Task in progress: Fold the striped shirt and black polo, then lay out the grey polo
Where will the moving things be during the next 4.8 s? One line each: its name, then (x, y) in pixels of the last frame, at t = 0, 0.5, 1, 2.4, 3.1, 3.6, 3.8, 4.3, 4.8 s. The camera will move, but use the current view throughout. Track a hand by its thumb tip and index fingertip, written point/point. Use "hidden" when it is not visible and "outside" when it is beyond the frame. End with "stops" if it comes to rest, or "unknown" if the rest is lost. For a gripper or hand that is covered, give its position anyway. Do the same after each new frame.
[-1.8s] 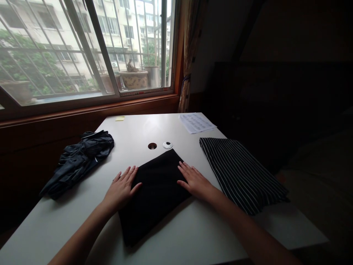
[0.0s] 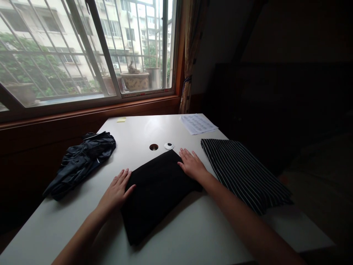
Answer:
folded black polo shirt: (158, 194) (154, 194) (155, 195) (179, 204) stops
left hand: (134, 186)/(132, 171) (133, 187)/(130, 172) (130, 191)/(129, 176) (142, 192)/(147, 191) (141, 166)/(143, 165) (139, 167)/(141, 167) (137, 167)/(138, 168) (147, 167)/(151, 160) (152, 174)/(151, 162)
right hand: (178, 163)/(178, 153) (174, 182)/(172, 167) (182, 194)/(176, 177) (175, 160)/(171, 156) (172, 167)/(169, 160) (172, 167)/(169, 161) (173, 167)/(169, 160) (172, 167)/(169, 160) (172, 167)/(174, 156)

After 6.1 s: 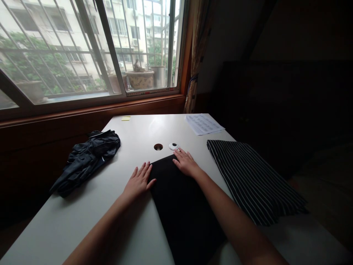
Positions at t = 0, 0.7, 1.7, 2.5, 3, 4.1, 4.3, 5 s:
left hand: (155, 180)/(153, 165) (144, 173)/(144, 163) unknown
right hand: (173, 160)/(173, 152) (182, 155)/(182, 150) (184, 155)/(182, 153) (184, 155)/(182, 153) (184, 156)/(182, 153) (183, 158)/(182, 153) (182, 159)/(181, 154) (181, 160)/(180, 155)

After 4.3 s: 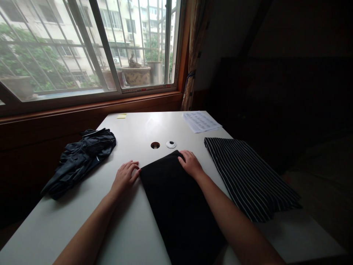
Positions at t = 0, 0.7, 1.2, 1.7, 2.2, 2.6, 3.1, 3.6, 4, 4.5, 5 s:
folded black polo shirt: (180, 205) (180, 205) (180, 205) (180, 205) (180, 204) (181, 205) (180, 204) (170, 202) (174, 196) stops
left hand: (140, 170)/(139, 171) (140, 172)/(137, 174) (141, 170)/(138, 170) (141, 169)/(140, 167) (139, 169)/(139, 167) (139, 169)/(139, 167) (138, 168)/(138, 166) (131, 166)/(129, 163) (129, 174)/(130, 171) (128, 182)/(131, 179) (142, 172)/(146, 165)
right hand: (179, 157)/(178, 152) (178, 158)/(178, 154) (178, 158)/(177, 154) (178, 155)/(178, 155) (173, 156)/(170, 153) (172, 161)/(170, 154) (190, 173)/(190, 169) (196, 198)/(202, 200) (201, 176)/(202, 178) (175, 204)/(170, 182) unknown

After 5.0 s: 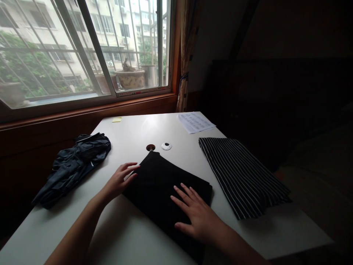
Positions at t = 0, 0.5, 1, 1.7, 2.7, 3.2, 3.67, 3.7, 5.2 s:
folded black polo shirt: (169, 197) (172, 198) (170, 199) (172, 203) (173, 202) stops
left hand: (137, 175)/(141, 168) (166, 166)/(167, 156) (158, 159)/(158, 156) (142, 170)/(144, 168) (141, 167)/(143, 169) (145, 170)/(145, 169) (145, 167)/(144, 169) (145, 167)/(144, 169) (150, 174)/(153, 163)

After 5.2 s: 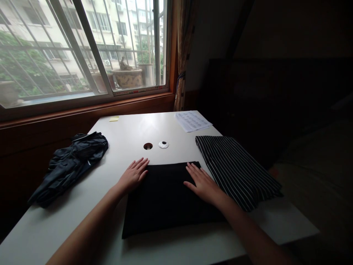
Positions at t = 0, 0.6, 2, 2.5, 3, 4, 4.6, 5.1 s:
folded black polo shirt: (172, 197) (171, 197) (170, 198) (170, 198) (172, 197) (175, 190) (174, 191) (172, 194)
left hand: (147, 172)/(150, 161) (133, 166)/(134, 158) (137, 167)/(134, 158) (137, 168)/(136, 159) (136, 166)/(135, 159) (136, 166)/(136, 160) (140, 185)/(144, 164) (137, 171)/(136, 159)
right hand: (185, 183)/(185, 167) (193, 188)/(190, 174) (197, 196)/(194, 182) (183, 181)/(180, 169) (171, 173)/(174, 168) (186, 170)/(189, 164) (186, 168)/(186, 164) (188, 173)/(190, 171)

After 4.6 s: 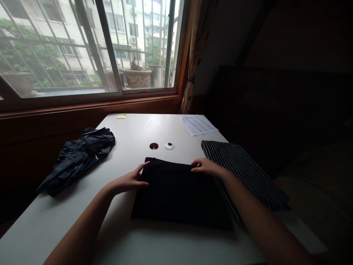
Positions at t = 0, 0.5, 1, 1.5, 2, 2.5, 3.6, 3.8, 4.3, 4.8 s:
folded black polo shirt: (179, 193) (177, 195) (182, 201) (171, 203) (172, 204) (172, 203) (161, 190) stops
left hand: (147, 183)/(151, 163) (144, 170)/(143, 157) (139, 182)/(144, 166) (139, 163)/(137, 158) (138, 163)/(137, 159) (138, 163)/(137, 159) (138, 162)/(137, 156) (138, 191)/(138, 177) (136, 223)/(137, 201) (139, 226)/(140, 207)
right hand: (192, 171)/(191, 167) (193, 176)/(196, 175) (199, 187)/(202, 186) (194, 205)/(197, 204) (191, 174)/(192, 171) (176, 160)/(179, 159) (180, 172)/(181, 164) (183, 186)/(183, 172) (184, 197)/(183, 178) (192, 197)/(193, 196)

